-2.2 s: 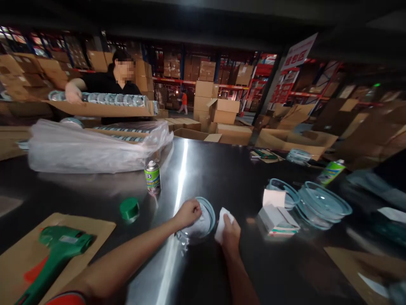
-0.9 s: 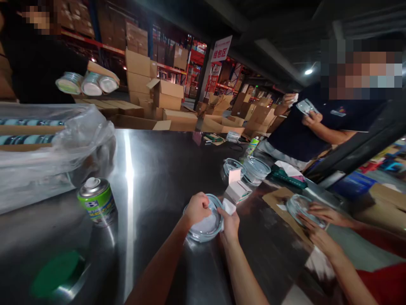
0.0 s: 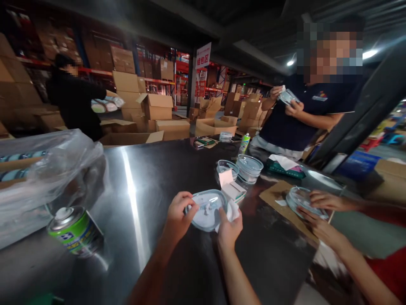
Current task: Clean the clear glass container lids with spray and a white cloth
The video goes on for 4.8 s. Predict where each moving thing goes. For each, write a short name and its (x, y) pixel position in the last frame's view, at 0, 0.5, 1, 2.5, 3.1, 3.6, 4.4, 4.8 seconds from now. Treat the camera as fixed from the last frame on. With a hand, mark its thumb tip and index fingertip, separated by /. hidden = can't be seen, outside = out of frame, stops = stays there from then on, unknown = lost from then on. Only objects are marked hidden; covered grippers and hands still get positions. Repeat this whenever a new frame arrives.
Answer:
glass container with clear teal-rimmed lid: (207, 210) (206, 212) (203, 210) (206, 209) (207, 210) (204, 211) (196, 221) (196, 221)
white cloth: (231, 211) (233, 215) (223, 212) (230, 213) (229, 213) (232, 213) (236, 214) (243, 225)
left hand: (195, 204)/(196, 208) (195, 204)/(198, 215) (195, 207)/(199, 203) (202, 210)/(206, 216) (203, 215)/(205, 218) (202, 214)/(205, 218) (173, 189)/(173, 192) (184, 191)/(186, 198)
right hand: (221, 207)/(230, 203) (224, 208)/(228, 205) (213, 210)/(221, 206) (219, 208)/(227, 203) (219, 208)/(225, 205) unknown

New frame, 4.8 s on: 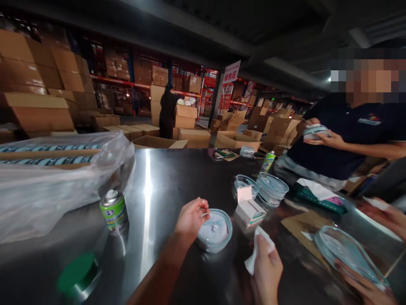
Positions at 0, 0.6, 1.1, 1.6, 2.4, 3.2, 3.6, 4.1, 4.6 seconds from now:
glass container with clear teal-rimmed lid: (214, 230) (215, 230) (216, 230) (217, 230) (212, 233) (210, 232) (210, 232) (212, 235) (210, 237)
white cloth: (259, 247) (262, 273) (257, 277) (257, 278) (254, 280) (252, 262) (242, 235) (234, 224) (228, 220)
small white sticker scrap: hidden hidden hidden hidden hidden (206, 191) (196, 187) (207, 195) (206, 196)
left hand: (204, 198)/(204, 205) (217, 240)/(218, 223) (218, 251)/(219, 234) (218, 225)/(221, 231) (214, 229)/(216, 232) (206, 204)/(207, 190) (194, 194)/(196, 186) (215, 214)/(208, 193) (213, 216)/(206, 197)
right hand: (258, 235)/(257, 235) (261, 257)/(261, 253) (259, 262)/(253, 259) (257, 262)/(254, 259) (252, 260)/(252, 258) (250, 250)/(249, 244) (239, 225)/(244, 224) (223, 233)/(221, 240) (222, 231)/(220, 237)

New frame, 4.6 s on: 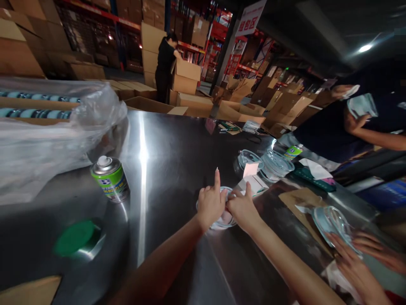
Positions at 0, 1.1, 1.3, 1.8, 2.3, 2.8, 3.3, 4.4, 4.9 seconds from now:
glass container with clear teal-rimmed lid: (220, 210) (221, 210) (221, 209) (222, 210) (221, 211) (223, 212) (224, 210) (226, 213) (237, 215)
small white sticker scrap: (217, 169) (216, 171) (217, 171) (215, 173) (216, 174) (217, 173) (217, 174) (217, 176) (239, 192)
left hand: (223, 190)/(217, 170) (223, 190)/(216, 170) (222, 190)/(216, 171) (222, 191)/(215, 173) (222, 190)/(216, 173) (223, 191)/(216, 174) (223, 191)/(216, 174) (222, 192)/(216, 176) (233, 189)/(238, 193)
right hand: (229, 203)/(226, 207) (226, 204)/(226, 207) (225, 203)/(225, 205) (222, 208)/(224, 201) (222, 206)/(223, 203) (222, 209)/(224, 205) (231, 205)/(229, 208) (229, 199)/(232, 204) (257, 197)/(251, 202)

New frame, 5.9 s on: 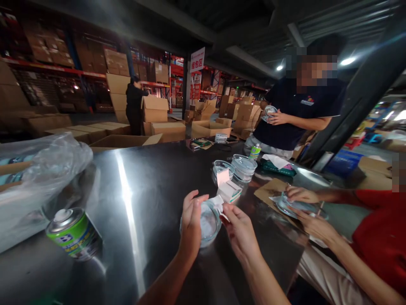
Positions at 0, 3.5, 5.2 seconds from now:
left hand: (195, 200)/(207, 198) (179, 197)/(176, 200) unknown
right hand: (224, 205)/(221, 210) (316, 206)/(307, 208) unknown

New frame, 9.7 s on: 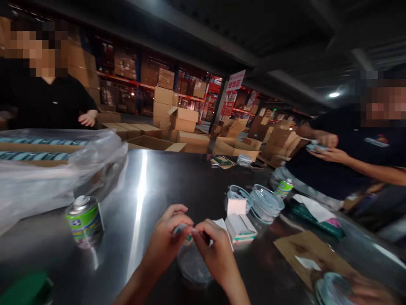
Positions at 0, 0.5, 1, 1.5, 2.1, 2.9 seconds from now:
small white and green wipe packet: (191, 233) (189, 237) (173, 219) (182, 222) (179, 224) (183, 229)
left hand: (189, 224)/(191, 222) (190, 228)/(188, 238) (172, 203)/(169, 212) (184, 213)/(186, 221) (185, 215)/(186, 223) (185, 218)/(186, 226)
right hand: (195, 229)/(196, 241) (192, 237)/(192, 245) (193, 231)/(188, 236) (195, 224)/(192, 226) (190, 229)/(186, 234) (191, 228)/(192, 235)

